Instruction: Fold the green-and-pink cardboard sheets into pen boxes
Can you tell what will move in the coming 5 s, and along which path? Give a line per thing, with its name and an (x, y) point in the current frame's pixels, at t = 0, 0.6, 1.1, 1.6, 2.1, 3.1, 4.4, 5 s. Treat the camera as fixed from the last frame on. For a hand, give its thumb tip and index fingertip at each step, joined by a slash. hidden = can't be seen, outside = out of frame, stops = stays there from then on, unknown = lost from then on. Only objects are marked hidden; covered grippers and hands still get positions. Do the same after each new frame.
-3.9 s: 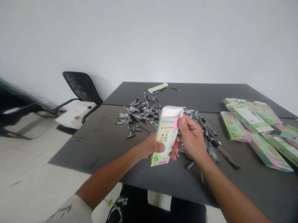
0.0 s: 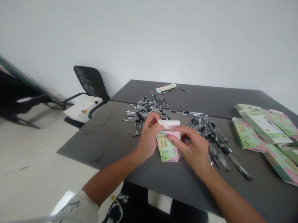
green-and-pink cardboard pen box: (169, 142) (176, 138) (177, 143) (174, 146) (175, 145) (172, 148) (172, 137) (183, 158)
left hand: (165, 127)/(159, 123) (188, 147)/(186, 141) (186, 153)/(183, 152) (183, 152)/(183, 151) (182, 153)/(182, 153) (180, 155)/(180, 160) (178, 141)/(177, 133) (180, 150)/(187, 147)
right hand: (170, 135)/(173, 129) (183, 132)/(195, 120) (197, 125)/(186, 120) (190, 124)/(183, 118) (190, 124)/(184, 118) (181, 136)/(176, 124) (173, 157)/(174, 131) (194, 166)/(182, 154)

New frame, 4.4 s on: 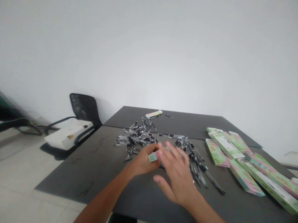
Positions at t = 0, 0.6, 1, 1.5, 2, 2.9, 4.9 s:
green-and-pink cardboard pen box: (156, 156) (161, 173) (239, 160) (255, 149) (230, 137) (235, 138) (235, 138)
left hand: (163, 161)/(162, 154) (166, 170)/(170, 166) (166, 165)/(165, 147) (162, 161)/(163, 149) (161, 160)/(163, 150) (159, 158)/(162, 149) unknown
right hand: (158, 172)/(157, 151) (174, 180)/(165, 171) (263, 183)/(265, 177) (271, 158)/(270, 155) (235, 145)/(235, 141) (251, 137)/(248, 133) (152, 114)/(152, 111)

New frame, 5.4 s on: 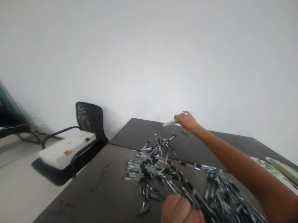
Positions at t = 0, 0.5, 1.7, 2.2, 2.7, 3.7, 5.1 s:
green-and-pink cardboard pen box: (172, 122) (268, 205) hidden hidden hidden hidden outside
right hand: (175, 123)/(175, 119) (232, 199)/(231, 181) outside outside outside outside (272, 217)/(259, 206)

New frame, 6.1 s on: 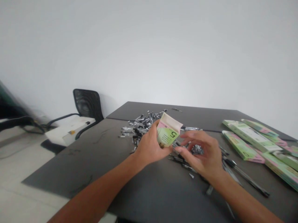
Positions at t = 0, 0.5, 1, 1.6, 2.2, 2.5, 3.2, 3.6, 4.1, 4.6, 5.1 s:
green-and-pink cardboard pen box: (168, 132) (176, 139) (178, 143) (176, 144) (175, 144) (174, 143) (174, 144) (175, 143) (176, 145) (180, 153) (179, 149)
left hand: (173, 144)/(162, 122) (184, 157)/(164, 121) (185, 160)/(168, 121) (186, 165)/(171, 123) (182, 162)/(169, 128) (178, 161)/(168, 129) (174, 156)/(171, 128) (173, 156)/(170, 129) (175, 159)/(172, 126) (176, 160)/(182, 133) (175, 160)/(179, 129)
right hand: (177, 147)/(187, 137) (179, 147)/(190, 132) (184, 141)/(189, 127) (178, 149)/(179, 137) (177, 153)/(184, 144) (181, 151)/(186, 145) (184, 138)/(177, 129) (184, 137)/(178, 127) (187, 140)/(179, 129) (182, 137)/(175, 129) (183, 138)/(174, 131)

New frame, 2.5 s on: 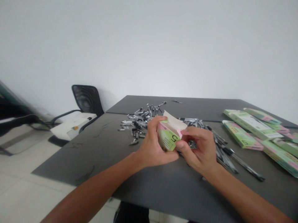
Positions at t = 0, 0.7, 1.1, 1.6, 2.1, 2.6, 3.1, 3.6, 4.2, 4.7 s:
green-and-pink cardboard pen box: (170, 133) (170, 134) (171, 133) (171, 135) (176, 143) (175, 138) (172, 138) (167, 131) (153, 126) (159, 131)
left hand: (175, 150)/(163, 119) (171, 146)/(166, 118) (170, 145)/(166, 120) (172, 148)/(168, 116) (173, 150)/(178, 123) (172, 149)/(175, 119) (174, 151)/(171, 117) (177, 141)/(158, 115) (164, 129)/(148, 112) unknown
right hand: (176, 141)/(180, 134) (179, 128)/(172, 119) (180, 127)/(174, 117) (183, 130)/(174, 120) (178, 126)/(171, 120) (178, 128)/(170, 121) (174, 136)/(168, 120) (172, 140)/(169, 121) (160, 162)/(175, 113) (175, 139)/(168, 127)

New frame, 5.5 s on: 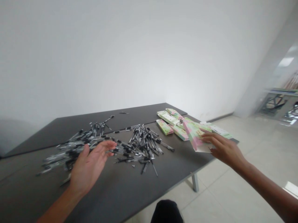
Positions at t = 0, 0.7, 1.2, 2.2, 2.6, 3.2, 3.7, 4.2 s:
green-and-pink cardboard pen box: (197, 134) (180, 124) (181, 128) (171, 126) stops
left hand: (90, 141)/(113, 143) (94, 148)/(114, 150) (106, 156)/(121, 158) (122, 160)/(123, 156) (92, 140)/(92, 149) (47, 134)/(45, 144) (59, 146)/(55, 151) (63, 146)/(59, 151)
right hand: (214, 144)/(202, 141) (192, 127)/(187, 124) (196, 131)/(186, 129) (182, 137)/(179, 125) (138, 119)/(140, 113) (150, 125)/(153, 125) (163, 140)/(160, 140) (164, 143)/(161, 141)

